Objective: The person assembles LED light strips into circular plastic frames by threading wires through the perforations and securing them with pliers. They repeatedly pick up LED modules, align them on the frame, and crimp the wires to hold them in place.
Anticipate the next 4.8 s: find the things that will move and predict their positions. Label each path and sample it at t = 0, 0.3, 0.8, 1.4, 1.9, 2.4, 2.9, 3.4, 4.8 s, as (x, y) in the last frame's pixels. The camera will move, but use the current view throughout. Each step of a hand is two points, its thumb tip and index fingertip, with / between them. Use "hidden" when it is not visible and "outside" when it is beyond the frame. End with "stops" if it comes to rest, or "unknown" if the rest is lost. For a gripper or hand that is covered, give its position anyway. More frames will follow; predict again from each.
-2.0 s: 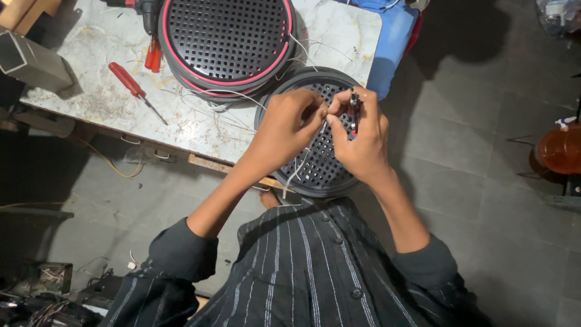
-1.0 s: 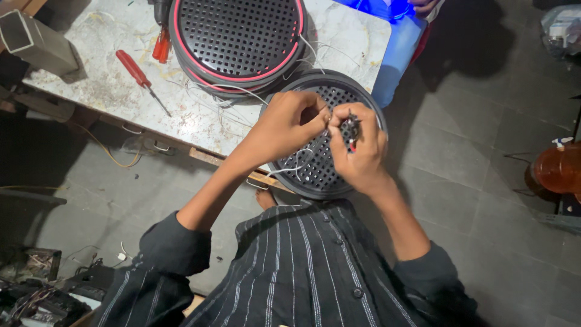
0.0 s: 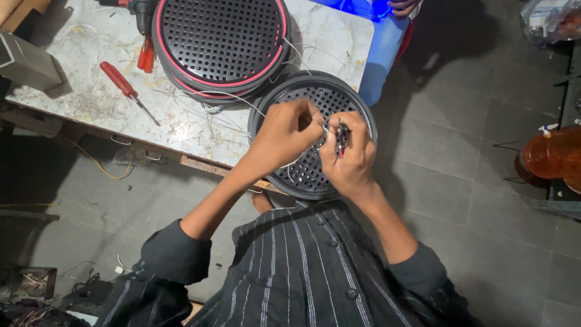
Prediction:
wire stripper with red and blue handles: (342, 139) (355, 124) (344, 123) (328, 131) (330, 132) (368, 139) (356, 141) (345, 146) (330, 130)
thin white wires with small LED: (304, 153) (301, 150) (315, 111) (318, 114) (319, 114) (315, 121) (293, 171) (324, 137) (283, 154)
left hand: (319, 126)/(314, 126) (317, 112)/(319, 118) (316, 110)/(322, 112) (319, 113)/(320, 111) (319, 114)/(316, 115) (322, 114)/(320, 112) (327, 124)/(335, 137) (327, 134)/(332, 144) (270, 143)/(272, 147)
right hand: (329, 131)/(338, 118) (336, 125)/(344, 113) (330, 127)/(337, 118) (321, 136)/(324, 136) (327, 137)/(332, 144) (366, 128)/(360, 135) (345, 144)/(343, 131) (338, 151)/(337, 142) (315, 138)/(315, 125)

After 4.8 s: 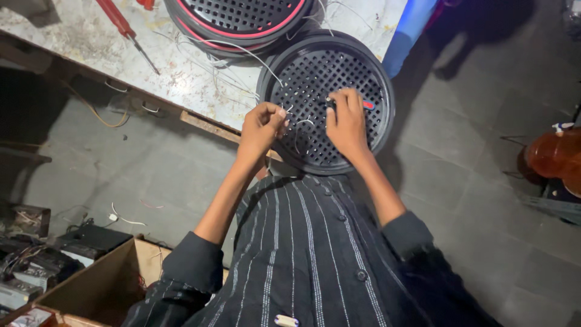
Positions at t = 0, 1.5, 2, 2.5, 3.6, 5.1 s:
thin white wires with small LED: (295, 125) (297, 150) stops
left hand: (283, 111)/(284, 116) (313, 123)/(315, 127) (313, 123)/(315, 129) (313, 124)/(314, 131) (313, 139)/(311, 141) (310, 131)/(312, 131)
right hand: (331, 111)/(333, 97) (319, 130)/(316, 135) (318, 133)/(318, 130) (320, 129)/(323, 127) (319, 141)/(323, 136) (318, 136)/(318, 134)

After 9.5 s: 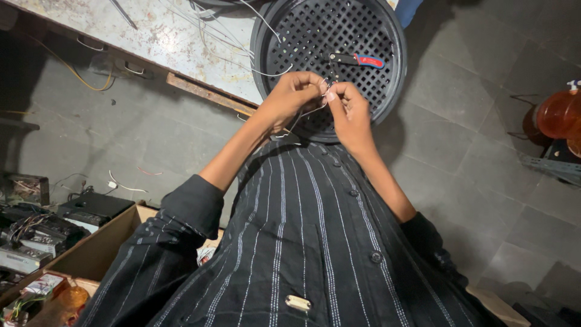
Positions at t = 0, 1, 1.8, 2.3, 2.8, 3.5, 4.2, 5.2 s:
thin white wires with small LED: (306, 112) (308, 114) (312, 108) (306, 113) (307, 113) (339, 103) (332, 103) (344, 101)
left hand: (322, 88)/(324, 92) (319, 96)/(320, 96) (326, 91)/(325, 97) (326, 94)/(327, 102) (331, 103)/(332, 108) (335, 109)/(335, 97) stops
right hand: (330, 95)/(328, 96) (325, 99)/(324, 101) (332, 93)/(331, 91) (335, 98)/(335, 91) (338, 108)/(340, 102) (345, 104)/(344, 107) (343, 107)/(349, 108) (347, 99)/(346, 105)

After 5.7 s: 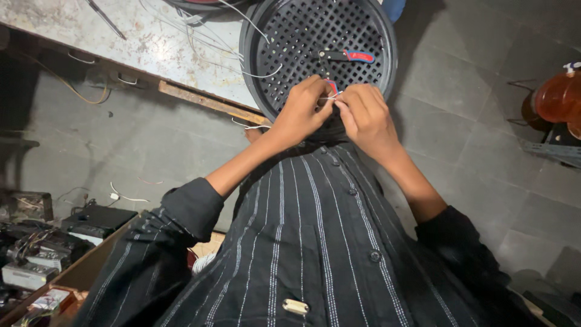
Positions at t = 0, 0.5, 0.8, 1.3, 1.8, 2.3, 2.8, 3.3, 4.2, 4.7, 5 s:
thin white wires with small LED: (328, 98) (309, 89) (292, 111) (293, 103) (284, 109) (308, 108) (309, 104) (306, 102) (304, 100) (306, 100) (320, 106)
left hand: (332, 101)/(327, 94) (317, 91)/(317, 91) (301, 76)/(305, 80) (296, 69)/(302, 74) (306, 94)/(308, 97) (309, 111)/(309, 109) (310, 107)/(310, 108) (310, 108)/(309, 108) (311, 106)/(311, 106) (312, 103)/(311, 101) (315, 108)/(310, 101)
right hand: (341, 106)/(343, 101) (333, 106)/(335, 96) (308, 94)/(309, 83) (316, 84)/(314, 78) (314, 100)/(319, 94) (320, 107)/(318, 103) (321, 102)/(322, 91) (321, 103)/(324, 91) (322, 103)/(333, 90) (323, 100)/(331, 96) (328, 99)/(329, 100)

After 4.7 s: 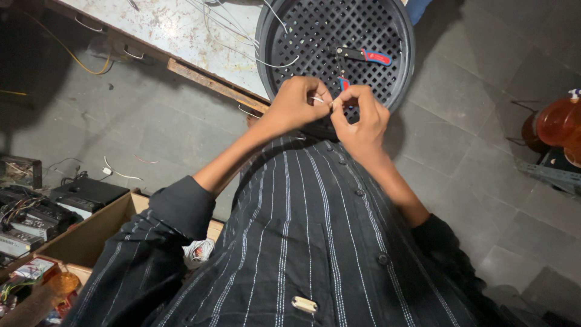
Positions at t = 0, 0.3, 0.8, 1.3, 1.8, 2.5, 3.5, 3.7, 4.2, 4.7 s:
thin white wires with small LED: (320, 101) (333, 108) (322, 100) (333, 102) (334, 102) (336, 98) (330, 100) (336, 105) (325, 110) (332, 91)
left hand: (325, 105)/(325, 102) (329, 110)/(325, 102) (326, 103)/(325, 96) (332, 106)/(330, 97) (331, 104)/(328, 98) (331, 102)/(329, 93) (331, 104)/(327, 98) (330, 114)/(328, 107) (330, 116)/(328, 109) (330, 95)/(327, 87)
right hand: (338, 103)/(347, 100) (341, 102)/(342, 103) (337, 106)/(340, 100) (342, 100)/(340, 104) (342, 109)/(346, 107) (343, 103)/(348, 96) (342, 109)/(345, 103) (340, 111)/(345, 107) (340, 116)/(343, 111) (339, 87)/(344, 90)

